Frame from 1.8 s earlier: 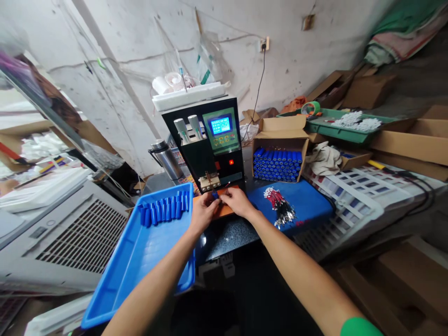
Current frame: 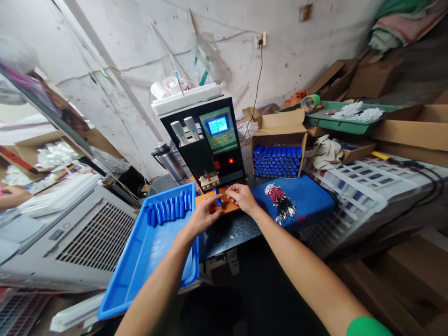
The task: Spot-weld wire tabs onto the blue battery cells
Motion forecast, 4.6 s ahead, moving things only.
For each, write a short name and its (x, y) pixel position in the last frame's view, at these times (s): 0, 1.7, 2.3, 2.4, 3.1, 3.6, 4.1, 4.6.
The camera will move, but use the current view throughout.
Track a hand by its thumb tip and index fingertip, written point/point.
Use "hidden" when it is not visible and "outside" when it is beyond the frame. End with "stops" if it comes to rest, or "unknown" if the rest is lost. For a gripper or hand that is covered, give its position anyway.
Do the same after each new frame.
blue battery cell: (218, 199) (215, 195) (215, 195) (215, 195) (216, 195) (219, 195) (261, 151) (264, 149)
left hand: (223, 209)/(224, 196) (219, 197)/(221, 193) (219, 197)/(221, 194) (219, 198)/(221, 194) (219, 198)/(221, 196) (221, 200)/(224, 199) (224, 199)/(225, 195) (225, 199)/(227, 196)

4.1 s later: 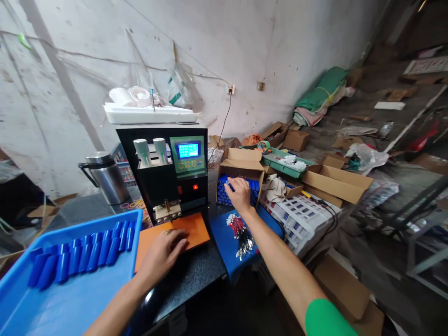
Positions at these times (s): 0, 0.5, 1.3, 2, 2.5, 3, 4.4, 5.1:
red and black wire lead with tabs: hidden hidden hidden (250, 202) (207, 225) (189, 236) (178, 240) (179, 245)
left hand: (186, 238)/(187, 232) (187, 237)/(189, 233) (189, 238)/(190, 233) (189, 238)/(190, 233) (186, 238)/(188, 234) (191, 243)/(192, 239) (181, 239)/(180, 243) (181, 247)/(179, 252)
right hand: (224, 186)/(223, 181) (228, 179)/(228, 177) (239, 213)/(244, 217) (250, 192)/(252, 196) (209, 210)/(212, 214) (194, 216)/(196, 221) (179, 239)/(181, 239) (180, 243)/(182, 246)

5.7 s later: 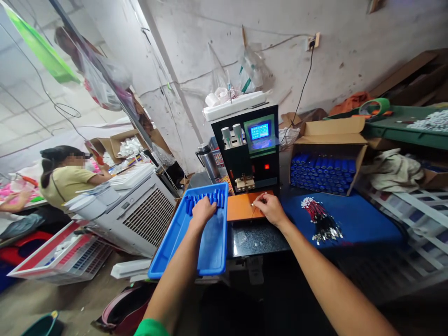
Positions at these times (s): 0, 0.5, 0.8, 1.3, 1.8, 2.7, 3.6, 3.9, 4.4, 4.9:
bunch of blue battery cells: hidden hidden hidden (199, 201) (213, 192) (231, 186) (232, 185) (232, 186) (230, 185) (232, 188)
left hand: (214, 202)/(210, 203) (216, 207)/(204, 200) (213, 207)/(203, 201) (207, 207)/(205, 202) (223, 191)/(220, 189) (242, 188)/(236, 184) (242, 186)/(236, 182) (242, 187)/(236, 183) (241, 188)/(232, 179) (236, 195)/(230, 198)

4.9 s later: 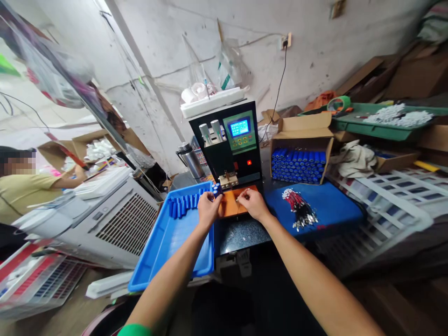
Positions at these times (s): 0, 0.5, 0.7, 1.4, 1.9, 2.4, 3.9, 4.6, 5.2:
blue battery cell: hidden (229, 191) (230, 191) (230, 192) (230, 191) (230, 191) (233, 193) (236, 197) (231, 192)
red and black wire lead with tabs: (237, 202) (238, 196) (239, 194) hidden hidden hidden (235, 203) (243, 194) (240, 192)
left hand: (220, 195)/(214, 198) (235, 195)/(234, 194) (235, 195)/(235, 194) (235, 195)/(235, 190) (235, 195)/(235, 190) (236, 195)/(236, 192) (234, 205)/(233, 208) (236, 206)/(240, 193) (236, 195)/(236, 196)
right hand: (239, 197)/(239, 199) (240, 191)/(241, 193) (240, 187)/(242, 190) (234, 186)/(234, 190) (234, 186)/(233, 190) (234, 188)/(235, 190) (235, 200)/(236, 202) (243, 189)/(246, 193) (242, 187)/(245, 192)

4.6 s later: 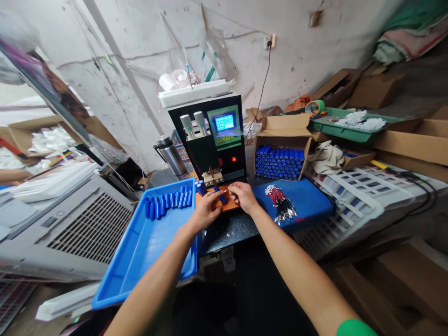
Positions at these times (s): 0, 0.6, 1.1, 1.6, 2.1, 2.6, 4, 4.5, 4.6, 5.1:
blue battery cell: (221, 196) (216, 191) (214, 190) (215, 191) (215, 190) (215, 190) (238, 180) (270, 147) stops
left hand: (221, 206)/(225, 192) (221, 194)/(221, 195) (220, 193)/(220, 196) (219, 194)/(220, 195) (219, 194)/(221, 193) (219, 194)/(220, 193) (222, 195)/(222, 190) stops
right hand: (228, 188)/(231, 192) (227, 186)/(230, 191) (222, 183)/(223, 189) (221, 184)/(222, 189) (219, 185)/(220, 190) (219, 185)/(220, 189) (237, 180)/(235, 175) (267, 146)/(267, 142) (266, 148)/(266, 144) (265, 150)/(265, 144)

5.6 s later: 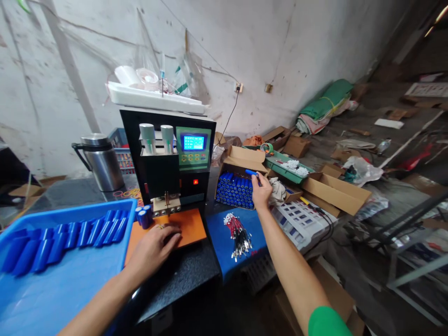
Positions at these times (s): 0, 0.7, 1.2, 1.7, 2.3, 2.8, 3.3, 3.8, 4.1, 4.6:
blue battery cell: (251, 173) (237, 181) hidden hidden hidden hidden hidden hidden hidden hidden
red and black wire lead with tabs: hidden hidden hidden hidden (251, 204) (188, 234) (176, 239) stops
left hand: (181, 234)/(181, 234) (181, 235)/(182, 235) (183, 236)/(183, 235) (184, 235)/(184, 235) (184, 235)/(186, 231) (186, 243)/(188, 240) (176, 239)/(176, 245) (141, 233)/(135, 246) (152, 227)/(136, 235) (150, 229)/(139, 235)
right hand: (255, 176)/(254, 171) (232, 179)/(233, 177) (239, 199)/(237, 201) (237, 216)/(243, 221) (252, 191)/(253, 195) (192, 218)/(195, 221) (177, 237)/(181, 236) (183, 232)/(185, 234) (181, 233)/(183, 236) (181, 235)/(183, 237)

